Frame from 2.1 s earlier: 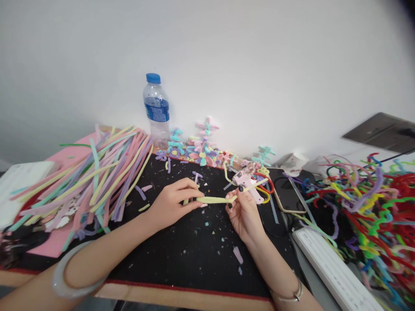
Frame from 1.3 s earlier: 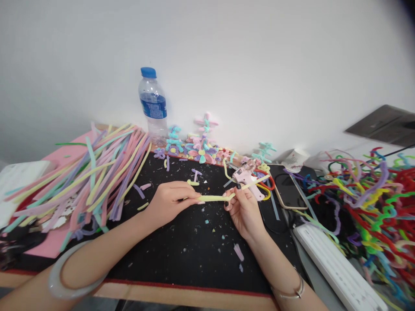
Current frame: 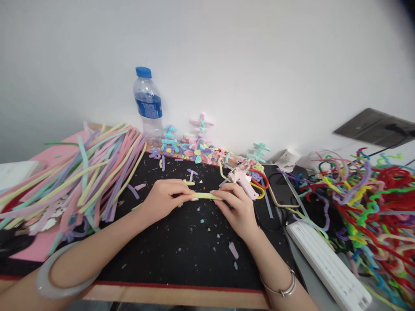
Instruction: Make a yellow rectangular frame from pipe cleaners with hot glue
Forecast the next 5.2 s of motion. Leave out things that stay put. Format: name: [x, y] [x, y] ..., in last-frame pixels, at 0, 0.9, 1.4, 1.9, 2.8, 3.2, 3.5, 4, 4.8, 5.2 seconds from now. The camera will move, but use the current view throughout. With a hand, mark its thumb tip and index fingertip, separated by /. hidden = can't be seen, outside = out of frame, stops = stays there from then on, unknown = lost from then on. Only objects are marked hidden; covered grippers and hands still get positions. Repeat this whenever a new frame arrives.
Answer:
left hand: [194, 196]/[196, 198] [194, 195]/[196, 198] [194, 196]/[195, 200] [196, 198]/[199, 195] [195, 199]/[195, 201] [195, 196]/[196, 198] [193, 195]/[194, 198] [192, 192]/[191, 196] [191, 189]/[191, 194] [188, 185]/[189, 190]
right hand: [218, 199]/[211, 193] [218, 198]/[210, 194] [217, 198]/[210, 196] [215, 200]/[209, 199] [214, 200]/[210, 203] [216, 199]/[211, 201] [215, 199]/[210, 202] [216, 198]/[213, 201] [216, 197]/[213, 193] [238, 186]/[237, 195]

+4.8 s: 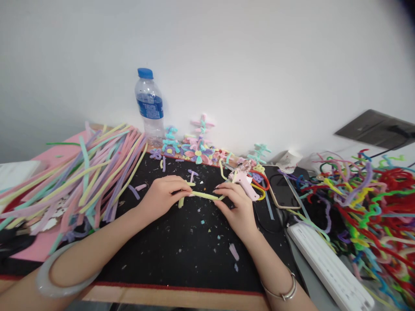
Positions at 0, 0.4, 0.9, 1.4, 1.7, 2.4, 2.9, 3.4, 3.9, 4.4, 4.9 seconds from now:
folded yellow pipe cleaner: [209, 197] [212, 191] [216, 193] [205, 203] [204, 203] [207, 200] [205, 212] [204, 213] [204, 214] [203, 207] [207, 203]
left hand: [191, 190]/[191, 195] [189, 186]/[190, 190] [196, 194]/[197, 183] [202, 197]/[203, 203] [203, 195]/[200, 204] [201, 194]/[202, 198] [203, 206]/[203, 212] [202, 206]/[205, 209] [202, 205]/[199, 212] [200, 196]/[198, 205] [203, 200]/[204, 204]
right hand: [217, 198]/[214, 194] [239, 187]/[238, 196] [229, 188]/[231, 193] [209, 206]/[209, 206] [208, 206]/[205, 208] [215, 198]/[216, 203] [213, 203]/[214, 210] [213, 205]/[214, 211] [213, 205]/[214, 211] [212, 206]/[213, 207] [217, 199]/[217, 204]

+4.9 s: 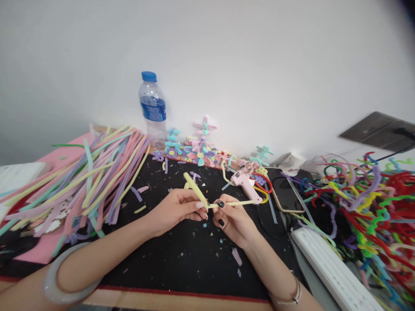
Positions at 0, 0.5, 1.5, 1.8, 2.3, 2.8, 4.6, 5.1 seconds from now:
folded yellow pipe cleaner: [210, 206] [208, 207] [215, 226] [215, 226] [214, 226] [207, 203] [200, 199] [200, 200]
pink hot glue gun: [246, 182] [246, 182] [246, 182] [246, 182] [246, 182] [246, 182] [233, 200] [236, 196]
left hand: [206, 203]/[206, 208] [204, 199]/[203, 206] [209, 222]/[208, 230] [209, 220]/[207, 231] [210, 220]/[207, 228] [200, 194]/[200, 201] [195, 187]/[196, 193] [196, 187]/[195, 195]
right hand: [219, 202]/[220, 207] [217, 205]/[217, 209] [215, 209]/[213, 209] [215, 209]/[214, 209] [214, 210]/[213, 210] [216, 204]/[214, 200] [222, 208]/[218, 197] [224, 203]/[225, 204]

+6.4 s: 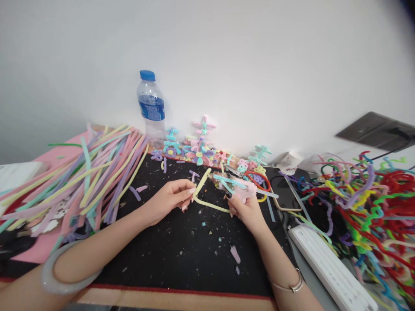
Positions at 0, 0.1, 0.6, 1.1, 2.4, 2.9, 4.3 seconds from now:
folded yellow pipe cleaner: [200, 202] [200, 202] [201, 203] [200, 201] [206, 208] stops
pink hot glue gun: [242, 187] [242, 188] [244, 187] [252, 179] [242, 179] stops
left hand: [196, 189]/[195, 196] [196, 189]/[195, 196] [197, 191]/[196, 197] [195, 188]/[195, 194] [201, 199]/[200, 207] [201, 199]/[201, 207] [200, 195]/[206, 202]
right hand: [228, 194]/[229, 195] [228, 193]/[229, 194] [230, 192]/[231, 196] [245, 184]/[246, 176] [214, 207]/[216, 215] [211, 206]/[214, 216] [211, 206]/[214, 215]

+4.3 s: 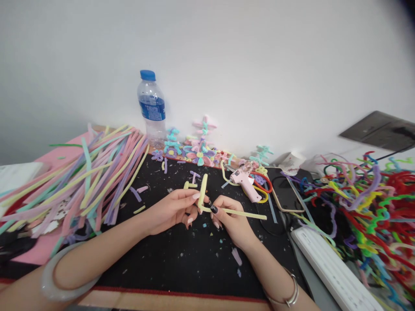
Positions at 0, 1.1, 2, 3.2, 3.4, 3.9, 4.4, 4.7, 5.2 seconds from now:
folded yellow pipe cleaner: [206, 209] [201, 213] [200, 213] [210, 213] [211, 212] [210, 213] [212, 206] [214, 200] [213, 199]
left hand: [201, 196]/[207, 203] [200, 192]/[201, 207] [198, 191]/[194, 206] [205, 207]/[193, 220] [206, 208]/[194, 221] [207, 209]/[194, 223] [202, 199]/[195, 215] [205, 210]/[207, 199] [203, 206]/[204, 201]
right hand: [212, 207]/[215, 217] [205, 212]/[208, 221] [203, 214]/[208, 222] [226, 198]/[226, 200] [226, 197]/[227, 198] [223, 197]/[226, 198] [225, 195]/[229, 196] stops

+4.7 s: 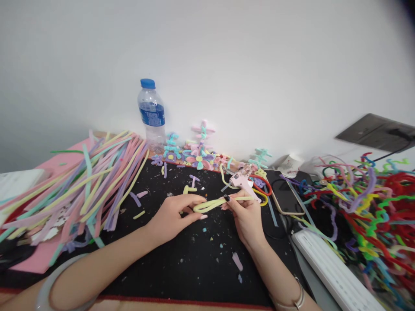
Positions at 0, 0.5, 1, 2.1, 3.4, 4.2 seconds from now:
left hand: [204, 215]/[207, 203] [202, 210]/[203, 205] [201, 212]/[202, 201] [199, 204]/[200, 202] stops
right hand: [227, 196]/[230, 199] [225, 199]/[230, 202] [227, 198]/[232, 201] [226, 199]/[232, 203] [216, 207]/[215, 209] [217, 208]/[215, 209]

